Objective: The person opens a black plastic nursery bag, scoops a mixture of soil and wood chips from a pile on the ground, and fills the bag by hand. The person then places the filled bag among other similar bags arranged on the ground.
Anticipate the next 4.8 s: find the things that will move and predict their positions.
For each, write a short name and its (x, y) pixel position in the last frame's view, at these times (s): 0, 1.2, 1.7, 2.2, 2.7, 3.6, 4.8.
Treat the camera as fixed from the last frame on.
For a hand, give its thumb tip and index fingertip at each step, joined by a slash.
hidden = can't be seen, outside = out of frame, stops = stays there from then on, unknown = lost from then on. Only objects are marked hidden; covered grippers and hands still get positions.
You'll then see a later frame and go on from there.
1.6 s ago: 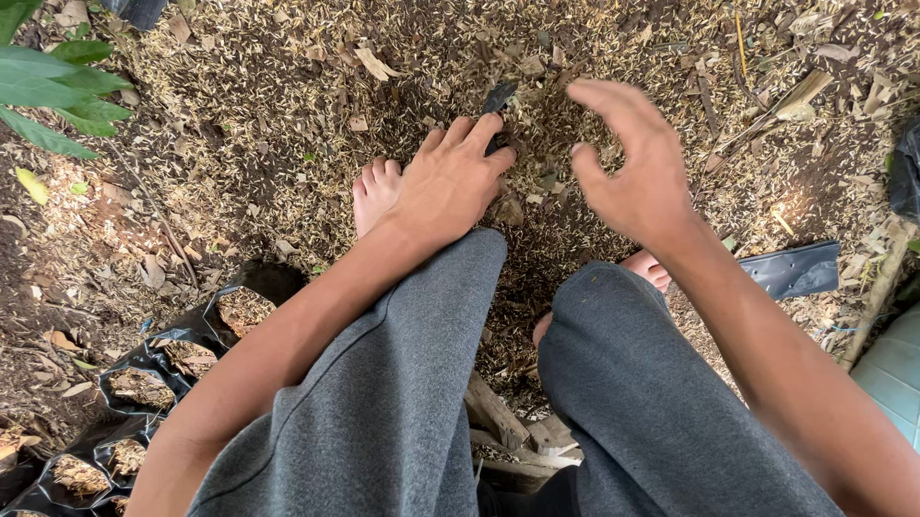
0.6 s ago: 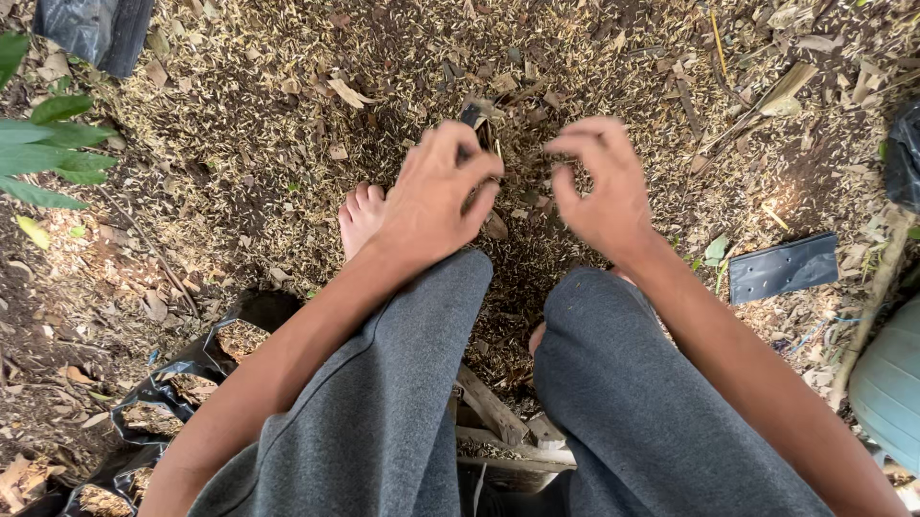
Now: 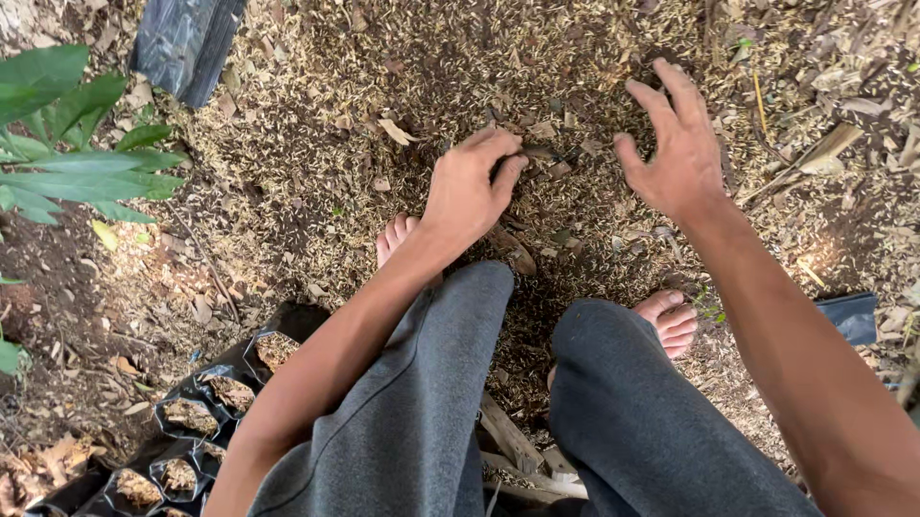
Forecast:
black plastic nursery bag: (506, 158) (528, 130) (519, 173) hidden hidden (511, 149) (509, 159)
long brown piece of wood: (513, 250) (544, 258) (539, 200) (532, 127) (544, 122) (378, 163) (381, 167)
left hand: (519, 160)/(517, 149) (505, 128)/(490, 145) (514, 188)/(525, 141) (501, 140)/(515, 119) (510, 146)/(524, 119) (383, 186)/(367, 141) (515, 112)/(514, 94)
right hand: (625, 140)/(635, 82) (544, 279)/(538, 245) (565, 208)/(572, 138) (601, 192)/(595, 163) (602, 179)/(598, 152) (586, 179)/(609, 119) (498, 344)/(466, 283)

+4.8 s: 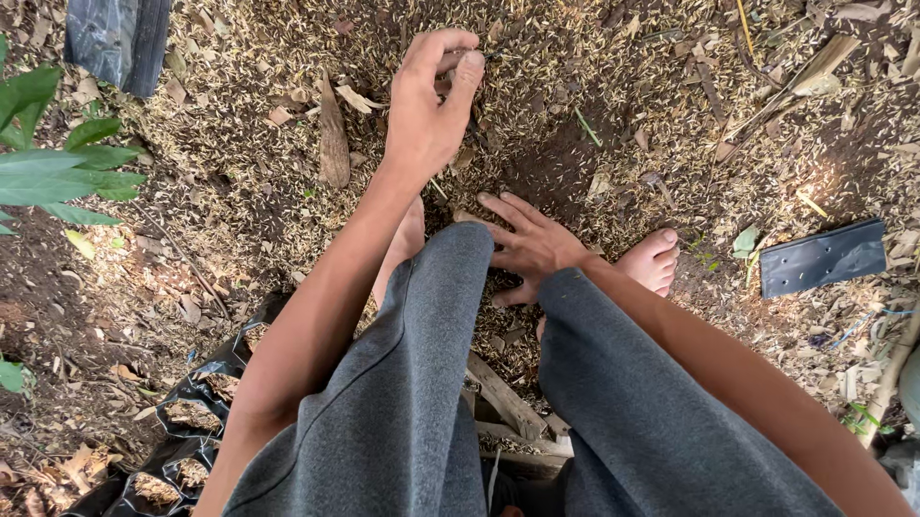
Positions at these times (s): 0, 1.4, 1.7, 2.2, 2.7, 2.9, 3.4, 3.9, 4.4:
black plastic nursery bag: (476, 115) (481, 86) (492, 84) (500, 103) (487, 92) (487, 94) (497, 85) (506, 81) (522, 87)
left hand: (476, 61)/(472, 42) (474, 70)/(476, 58) (471, 70)/(463, 68) (463, 101)/(452, 102) (459, 58)/(469, 46) (482, 63)/(489, 48) (480, 47)/(485, 43) (493, 52)/(496, 50) (528, 66)/(530, 51)
right hand: (490, 313)/(452, 254) (531, 144)/(511, 82) (552, 120)/(553, 123) (574, 95)/(570, 84) (502, 146)/(521, 65) (501, 153)/(517, 69) (490, 152)/(499, 77) (495, 137)/(508, 71) (556, 116)/(565, 102)

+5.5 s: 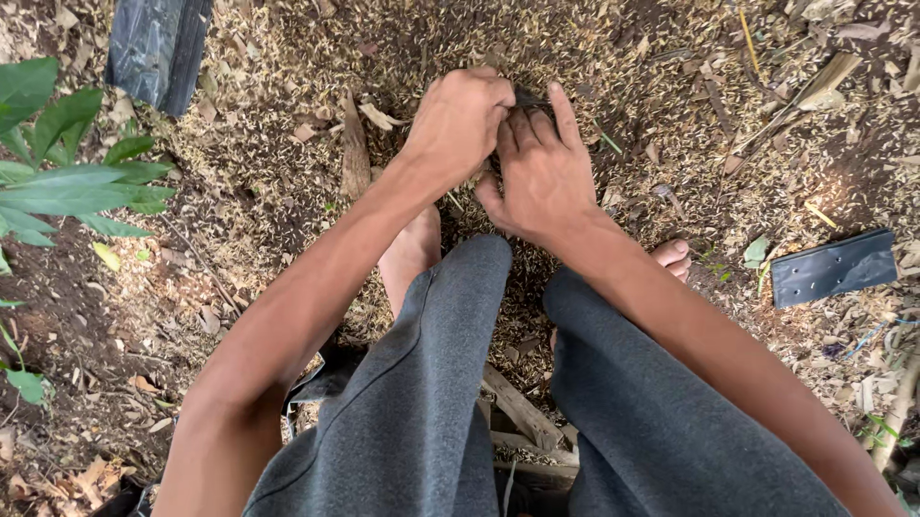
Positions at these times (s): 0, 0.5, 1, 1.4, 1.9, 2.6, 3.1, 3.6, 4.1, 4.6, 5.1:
black plastic nursery bag: (523, 112) (522, 130) (520, 122) (533, 117) (525, 139) (515, 146) (531, 138) (531, 128) (539, 145) (524, 152) (535, 156)
left hand: (494, 109)/(500, 110) (491, 109)/(479, 116) (507, 105)/(519, 91) (503, 110)/(509, 112) (508, 109)/(501, 110) (510, 125)/(499, 102) (519, 105)/(525, 109) (517, 110)/(511, 121) (535, 116)/(543, 87) (525, 124)/(536, 98) (541, 120)/(534, 127)
right hand: (488, 174)/(511, 114) (552, 149)/(564, 136) (506, 182)/(525, 115) (505, 190)/(519, 127) (557, 159)/(551, 130) (525, 163)/(541, 96) (499, 197)/(518, 127) (504, 187)/(534, 121) (572, 161)/(590, 129) (537, 179)/(551, 124) (512, 208)/(541, 154)

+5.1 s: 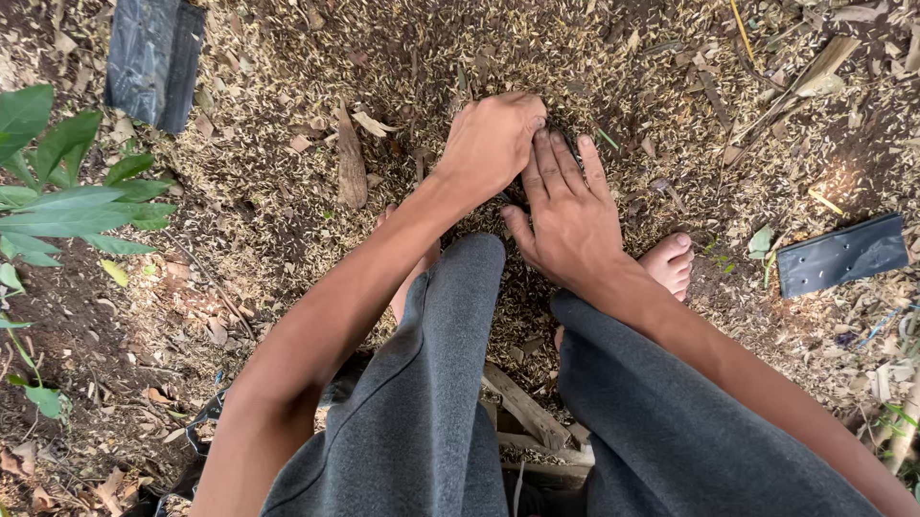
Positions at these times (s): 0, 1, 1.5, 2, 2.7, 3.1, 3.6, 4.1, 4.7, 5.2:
black plastic nursery bag: (529, 155) (522, 161) (514, 147) (526, 153) (524, 159) (518, 143) (516, 137) (523, 146) (525, 151) (516, 155)
left hand: (533, 119)/(527, 126) (483, 131)/(484, 135) (521, 103)/(529, 100) (512, 129)/(517, 127) (495, 126)/(479, 134) (488, 162)/(470, 159) (504, 102)/(500, 101) (509, 127)/(514, 113) (498, 129)/(472, 133) (528, 117)/(533, 102)
right hand: (507, 209)/(535, 152) (563, 140)/(563, 131) (505, 197)/(522, 134) (504, 200)/(525, 138) (551, 163)/(574, 145) (543, 146)/(543, 122) (488, 186)/(502, 128) (490, 190)/(512, 143) (559, 166)/(591, 151) (518, 197)/(528, 150)

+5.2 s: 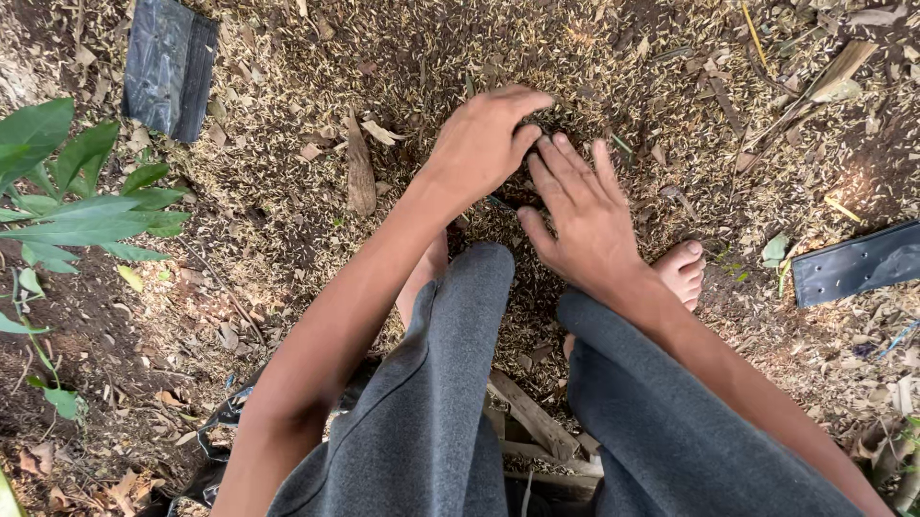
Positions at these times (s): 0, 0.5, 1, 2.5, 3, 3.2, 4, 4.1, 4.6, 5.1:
left hand: (539, 125)/(543, 110) (539, 120)/(531, 128) (543, 110)/(546, 99) (487, 159)/(476, 174) (486, 147)/(481, 153) (492, 135)/(485, 142) (500, 176)/(473, 191) (508, 194)/(481, 213) (485, 173)/(471, 172) (491, 171)/(480, 176)
right hand: (528, 204)/(539, 157) (508, 213)/(537, 145) (547, 187)/(536, 165) (569, 169)/(582, 144) (521, 231)/(500, 164) (526, 230)/(508, 162) (537, 136)/(528, 121) (554, 128)/(553, 97) (525, 234)/(510, 187) (514, 231)/(503, 188)

